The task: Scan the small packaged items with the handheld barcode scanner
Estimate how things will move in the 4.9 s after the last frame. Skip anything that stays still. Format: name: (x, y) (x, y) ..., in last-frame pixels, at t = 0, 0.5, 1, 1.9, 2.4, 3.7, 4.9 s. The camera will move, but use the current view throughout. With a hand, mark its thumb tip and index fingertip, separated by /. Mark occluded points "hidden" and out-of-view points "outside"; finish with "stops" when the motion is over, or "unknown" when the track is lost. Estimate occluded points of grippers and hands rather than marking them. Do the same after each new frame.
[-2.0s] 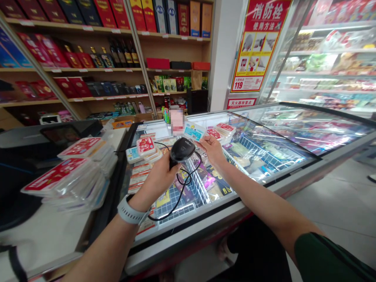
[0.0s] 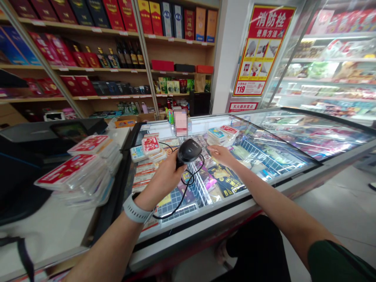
red-label plastic pack: (150, 145) (150, 145) (148, 144) (202, 132) (197, 136) (195, 137) (217, 129)
right hand: (211, 153)/(206, 148) (206, 149)/(202, 144) (155, 157)/(148, 149) (206, 139)/(207, 139) (202, 142)/(203, 142) (201, 144)/(202, 143) (211, 140)/(204, 132)

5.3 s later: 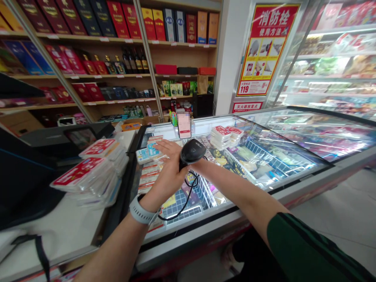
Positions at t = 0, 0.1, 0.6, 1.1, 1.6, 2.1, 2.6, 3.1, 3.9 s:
blue cartoon-label plastic pack: (154, 149) (159, 148) (181, 144) (201, 140) (202, 139) (201, 139) (208, 132) (243, 121) (236, 129)
left hand: (189, 166)/(189, 152) (188, 166)/(189, 152) (189, 166)/(189, 155) (188, 164)/(187, 156) (188, 166)/(187, 159) (187, 166)/(186, 158) (187, 165)/(186, 159) (188, 166)/(189, 157) (189, 167)/(191, 155)

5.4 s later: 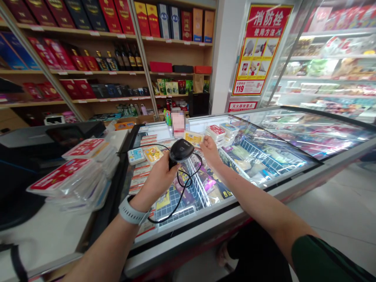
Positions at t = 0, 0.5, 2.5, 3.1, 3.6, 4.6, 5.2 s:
yellow-label plastic pack: (194, 139) (193, 139) (217, 129) stops
yellow-label plastic pack: (153, 154) (153, 154) hidden (193, 141) (195, 137) (189, 133) (190, 135)

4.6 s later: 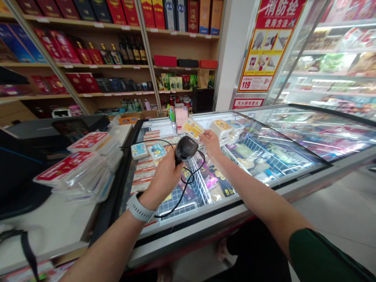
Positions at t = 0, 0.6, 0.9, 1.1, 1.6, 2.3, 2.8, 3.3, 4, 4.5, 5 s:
black handheld barcode scanner: (186, 149) (187, 151) (187, 153) (182, 160) (180, 162) (178, 162) (173, 158) (176, 159) (178, 162) stops
yellow-label plastic pack: (193, 129) (194, 131) (197, 131) (197, 133) (232, 141) (237, 149) (241, 150) stops
blue-label plastic box: (157, 151) (157, 151) (157, 151) (157, 151) (157, 151) (157, 151) hidden hidden (194, 144) stops
left hand: (182, 162)/(182, 151) (184, 163)/(185, 150) (182, 166)/(182, 152) (176, 174)/(177, 161) (174, 177)/(174, 161) (172, 178)/(172, 160) (168, 175)/(168, 160) (170, 176)/(170, 160) (174, 177)/(172, 161) stops
right hand: (199, 134)/(202, 133) (200, 135)/(203, 134) (201, 135)/(203, 134) (202, 137)/(204, 135) (239, 146)/(243, 143) (241, 155)/(234, 151) unknown

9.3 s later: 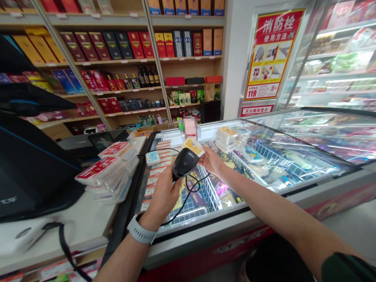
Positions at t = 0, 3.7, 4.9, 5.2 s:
yellow-label plastic box: (193, 148) (250, 153) stops
small blue-label plastic box: (153, 157) (194, 149) (203, 143) (198, 145)
right hand: (202, 148)/(196, 150) (199, 146)/(195, 148) (206, 151)/(207, 135) (202, 154)/(201, 138)

